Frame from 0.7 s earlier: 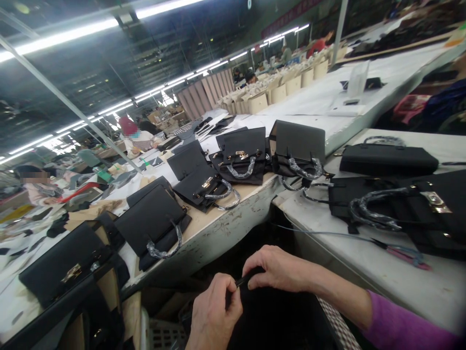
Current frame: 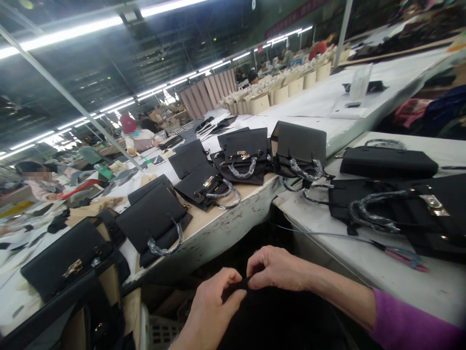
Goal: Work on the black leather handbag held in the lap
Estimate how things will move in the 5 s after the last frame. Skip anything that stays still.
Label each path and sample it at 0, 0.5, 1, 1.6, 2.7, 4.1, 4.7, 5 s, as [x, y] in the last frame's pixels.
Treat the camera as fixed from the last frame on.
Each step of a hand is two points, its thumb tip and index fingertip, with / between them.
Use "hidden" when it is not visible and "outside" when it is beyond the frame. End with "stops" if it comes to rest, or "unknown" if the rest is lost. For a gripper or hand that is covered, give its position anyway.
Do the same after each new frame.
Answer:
black leather handbag: [278, 321] [287, 319] [293, 321] [286, 323] [254, 337] outside outside outside
left hand: [238, 292]/[243, 286] [243, 285]/[245, 288] [249, 283]/[255, 294] [247, 285]/[244, 277] [211, 315]/[214, 333] [208, 339]/[210, 346] [216, 342]/[212, 348] [218, 337]/[223, 344]
right hand: [254, 288]/[251, 285] [262, 288]/[253, 276] [264, 289]/[258, 276] [258, 291]/[251, 285] [238, 301]/[247, 310] [244, 312]/[258, 324] [245, 319]/[253, 327] [246, 319]/[256, 328]

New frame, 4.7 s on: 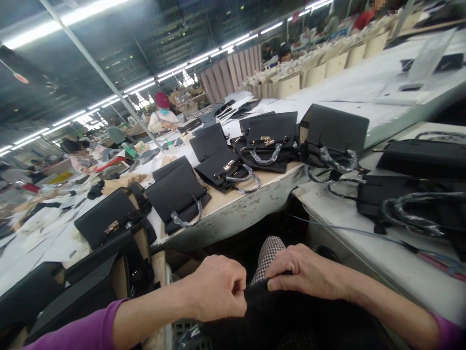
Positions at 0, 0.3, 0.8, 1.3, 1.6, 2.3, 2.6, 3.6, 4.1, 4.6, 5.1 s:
black leather handbag: [291, 321] [289, 322] [289, 321] [290, 321] [291, 322] [293, 324] [294, 328] [307, 297] [302, 286] [335, 307] [325, 303]
left hand: [239, 297]/[236, 301] [242, 293]/[246, 300] [240, 299]/[248, 297] [239, 294]/[245, 301] [238, 294]/[239, 297] [238, 299]/[239, 300] [244, 308]/[242, 293] [248, 296]/[248, 295] [319, 270]/[338, 257] [307, 267]/[314, 267] [300, 265]/[308, 258]
right hand: [267, 284]/[273, 293] [268, 285]/[276, 293] [269, 283]/[277, 293] [269, 285]/[274, 290] [271, 285]/[276, 291] [272, 286]/[276, 293] [271, 290]/[274, 294] [311, 287]/[292, 243] unknown

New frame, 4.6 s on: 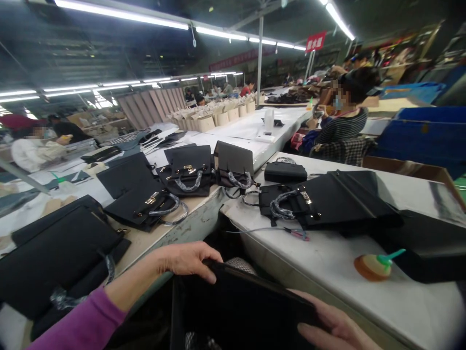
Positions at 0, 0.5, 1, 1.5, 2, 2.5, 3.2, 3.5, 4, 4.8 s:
black leather handbag: [240, 309] [234, 311] [243, 310] [241, 310] [245, 312] [237, 309] [213, 298] [214, 300] [215, 302] [212, 297]
left hand: [217, 284]/[225, 279] [214, 284]/[220, 273] [226, 276]/[220, 278] [228, 272]/[223, 277] [231, 270]/[225, 275] [232, 275]/[227, 278] [217, 273]/[215, 277] [218, 270]/[214, 275] [218, 270]/[217, 275] [208, 272]/[214, 274]
right hand: [299, 327]/[278, 290] [275, 309]/[264, 294] [278, 306]/[268, 296] [280, 300]/[274, 303] [277, 300]/[271, 298] [262, 290]/[278, 313] [237, 277]/[232, 277] [236, 277]/[233, 281] [236, 279]/[230, 285] [230, 268]/[232, 279]

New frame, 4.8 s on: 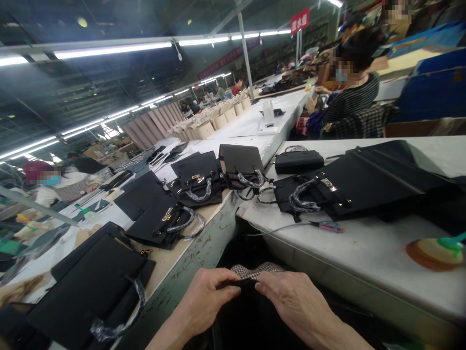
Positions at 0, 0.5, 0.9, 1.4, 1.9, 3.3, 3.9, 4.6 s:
black leather handbag: [248, 319] [246, 317] [279, 324] [292, 330] [292, 336] [292, 333] [299, 335] [305, 347]
left hand: [238, 290]/[245, 292] [236, 291]/[235, 281] [236, 291]/[241, 286] [252, 287]/[254, 297] [257, 307]/[254, 315] [260, 302]/[255, 312] [266, 299]/[254, 313] [269, 316]/[260, 326]
right hand: [260, 282]/[265, 294] [257, 286]/[250, 279] [322, 321]/[323, 324] [332, 321]/[326, 329] [325, 307]/[324, 318] [330, 317]/[318, 311] [330, 313]/[323, 317] [329, 314]/[321, 318]

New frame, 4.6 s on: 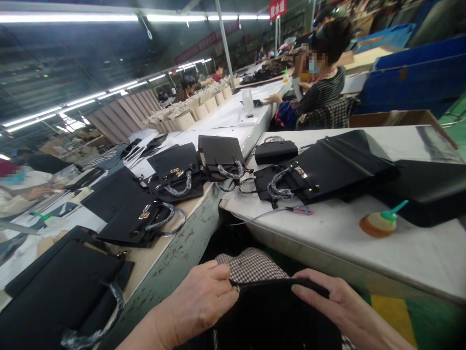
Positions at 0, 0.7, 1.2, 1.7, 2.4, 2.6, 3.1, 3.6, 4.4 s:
black leather handbag: [273, 316] [269, 306] [272, 306] [266, 303] [267, 300] [271, 299] [270, 298] [252, 306] [246, 312]
left hand: [241, 296]/[235, 306] [233, 271]/[227, 281] [235, 271]/[228, 282] [234, 271]/[234, 280] [233, 269]/[233, 278] [235, 265]/[235, 274] [237, 263]/[236, 274] [237, 269]/[234, 281] [245, 285]/[241, 290]
right hand: [294, 285]/[289, 289] [297, 291]/[296, 302] [301, 288]/[303, 304] [303, 288]/[295, 295] [302, 283]/[305, 300] [304, 275]/[305, 295] [299, 283]/[292, 287] [253, 273]/[260, 284] [261, 280]/[253, 287]

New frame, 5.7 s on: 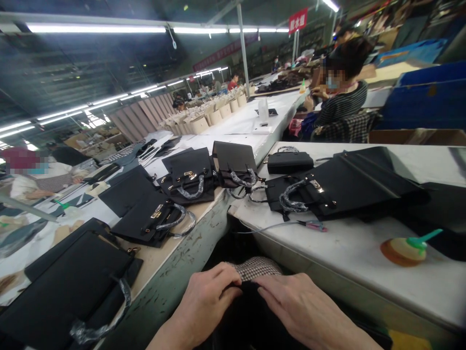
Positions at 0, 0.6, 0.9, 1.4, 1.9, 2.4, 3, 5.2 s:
black leather handbag: [249, 319] [254, 324] [255, 323] [246, 329] [254, 322] [264, 318] [252, 315] [260, 296]
left hand: [235, 288]/[240, 289] [238, 290]/[241, 296] [238, 287]/[242, 295] [243, 292]/[236, 287] [223, 293]/[227, 290] [224, 285]/[229, 286] [233, 283]/[240, 281] [242, 292]/[246, 297]
right hand: [268, 290]/[256, 292] [261, 294]/[256, 292] [261, 292]/[257, 292] [253, 293]/[248, 298] [253, 281]/[240, 281] [256, 280]/[249, 289] [251, 275]/[249, 281] [247, 282]/[253, 288]

